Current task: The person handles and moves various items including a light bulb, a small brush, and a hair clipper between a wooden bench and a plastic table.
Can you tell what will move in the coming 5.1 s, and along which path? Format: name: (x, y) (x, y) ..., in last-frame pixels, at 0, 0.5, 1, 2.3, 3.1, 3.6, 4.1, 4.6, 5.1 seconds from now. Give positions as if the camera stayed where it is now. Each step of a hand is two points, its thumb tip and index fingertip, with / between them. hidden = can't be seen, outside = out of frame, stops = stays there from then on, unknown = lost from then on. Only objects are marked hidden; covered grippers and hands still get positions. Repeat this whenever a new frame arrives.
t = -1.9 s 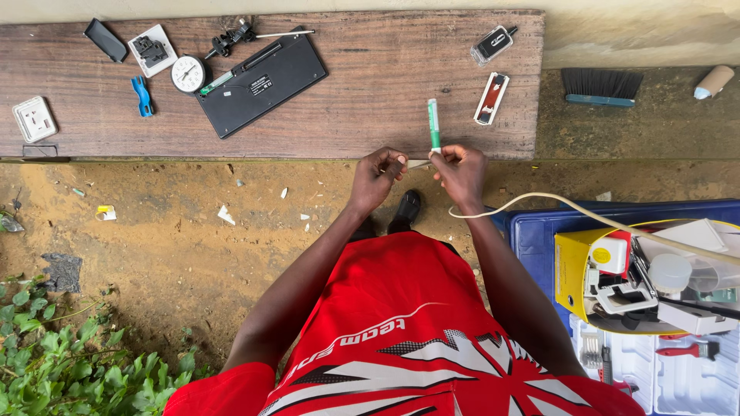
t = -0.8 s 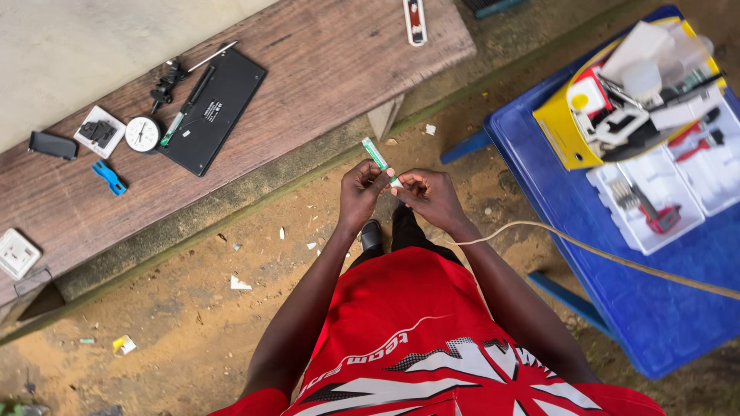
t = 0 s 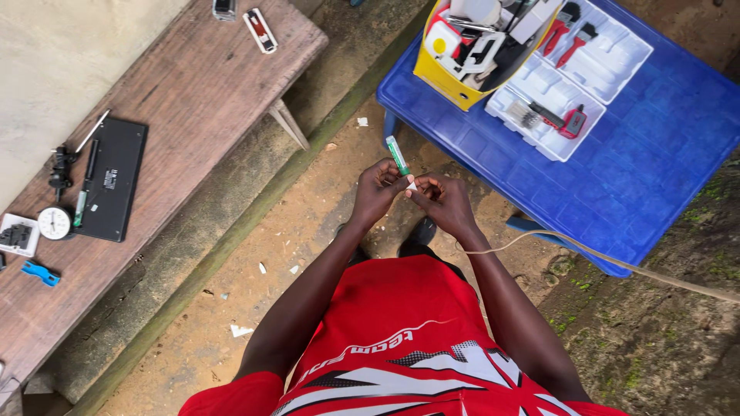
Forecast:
green and clear tester screwdriver: (399, 159) (470, 142) (522, 129) (585, 64) (557, 56) stops
left hand: (410, 178)/(407, 173) (493, 157)/(493, 142) (539, 127)/(549, 106) (596, 56)/(603, 46) (587, 59)/(594, 51) (553, 90)/(556, 84) (495, 142)/(493, 134) (378, 168)/(375, 159) (239, 246)/(236, 238)
right hand: (408, 193)/(411, 185) (514, 142)/(516, 130) (565, 104)/(566, 105) (600, 52)/(595, 61) (590, 66)/(587, 70) (569, 101)/(564, 103) (523, 145)/(519, 147) (403, 166)/(401, 167) (258, 242)/(258, 242)

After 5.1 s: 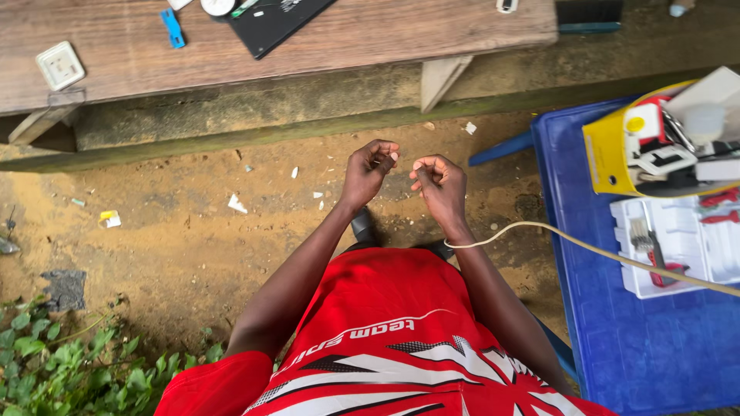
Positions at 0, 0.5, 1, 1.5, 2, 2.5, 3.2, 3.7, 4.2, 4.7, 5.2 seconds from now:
small clear case with black label and tip: outside outside outside outside outside outside outside (507, 68) (544, 151) (603, 274) (653, 324)
left hand: (395, 156)/(396, 149) (355, 125)/(356, 118) (409, 41)/(409, 36) outside outside outside outside (489, 14)/(494, 15) (571, 121)/(568, 119) (640, 276)/(624, 270) (694, 330)/(678, 319)
right hand: (417, 166)/(415, 166) (382, 123)/(380, 124) (439, 42)/(436, 43) outside outside outside outside (513, 32)/(519, 16) (558, 140)/(562, 130) (626, 282)/(638, 277) (677, 327)/(699, 339)

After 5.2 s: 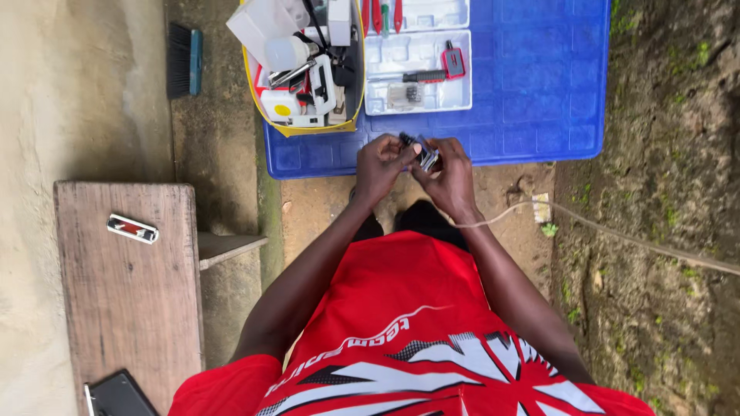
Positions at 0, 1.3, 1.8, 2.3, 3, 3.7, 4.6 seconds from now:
small clear case with black label and tip: (421, 154) (450, 77) (440, 69) stops
left hand: (417, 148)/(409, 150) (428, 90)/(426, 90) (429, 89)/(430, 86) (440, 95)/(436, 97) (396, 134)/(395, 134) (313, 298)/(314, 295) (254, 373)/(254, 369)
right hand: (412, 165)/(429, 141) (441, 86)/(456, 87) (455, 82)/(467, 84) (455, 95)/(459, 91) (410, 113)/(411, 107) (321, 294)/(317, 288) (243, 380)/(239, 375)

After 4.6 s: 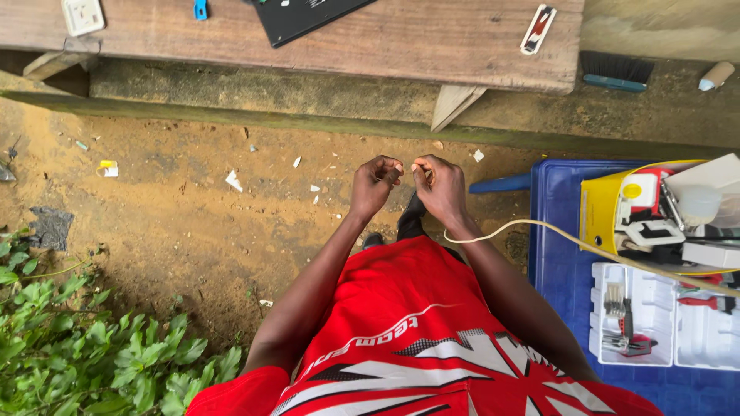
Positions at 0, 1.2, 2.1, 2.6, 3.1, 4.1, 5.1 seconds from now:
white rectangular device with dark red insert: (538, 30) (517, 43) (526, 48) (509, 53) (495, 75) (513, 195) (536, 315)
left hand: (399, 170)/(400, 168) (474, 47)/(475, 48) (473, 29)/(475, 31) (471, 37)/(472, 39) (473, 57)/(475, 59) (521, 180)/(515, 186) (562, 337)/(564, 335)
right hand: (415, 169)/(418, 163) (496, 37)/(531, 27) (517, 29)/(536, 28) (504, 32)/(524, 20) (494, 56)/(509, 44) (520, 202)/(540, 196) (549, 352)/(567, 344)

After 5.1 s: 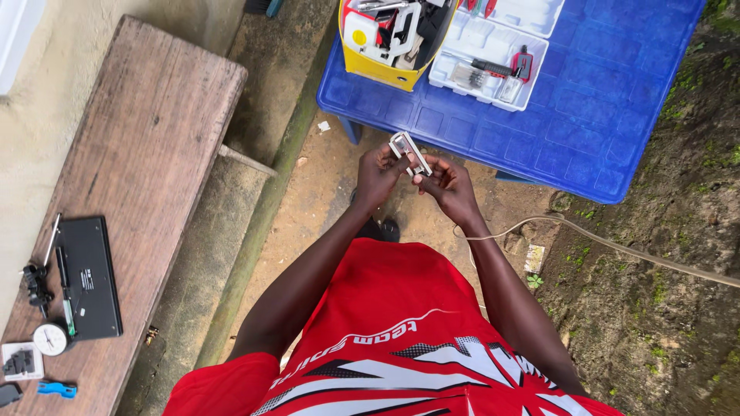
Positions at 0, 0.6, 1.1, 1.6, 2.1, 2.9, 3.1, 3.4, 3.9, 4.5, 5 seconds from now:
white rectangular device with dark red insert: (410, 156) (441, 70) outside outside outside outside outside outside outside outside hidden
left hand: (410, 159)/(411, 154) (424, 72)/(424, 77) (442, 20)/(441, 24) (428, 7)/(428, 11) (419, 11)/(420, 14) (425, 16)/(426, 19) (419, 21)/(421, 23) (380, 40)/(382, 41) (295, 184)/(298, 182) (250, 340)/(249, 335) (190, 383)/(194, 376)
right hand: (416, 180)/(416, 157) (457, 73)/(458, 66) outside outside outside (446, 6)/outside (440, 10)/(441, 0) (405, 26)/(404, 18) (311, 174)/(306, 169) (249, 346)/(244, 343) (177, 392)/(172, 390)

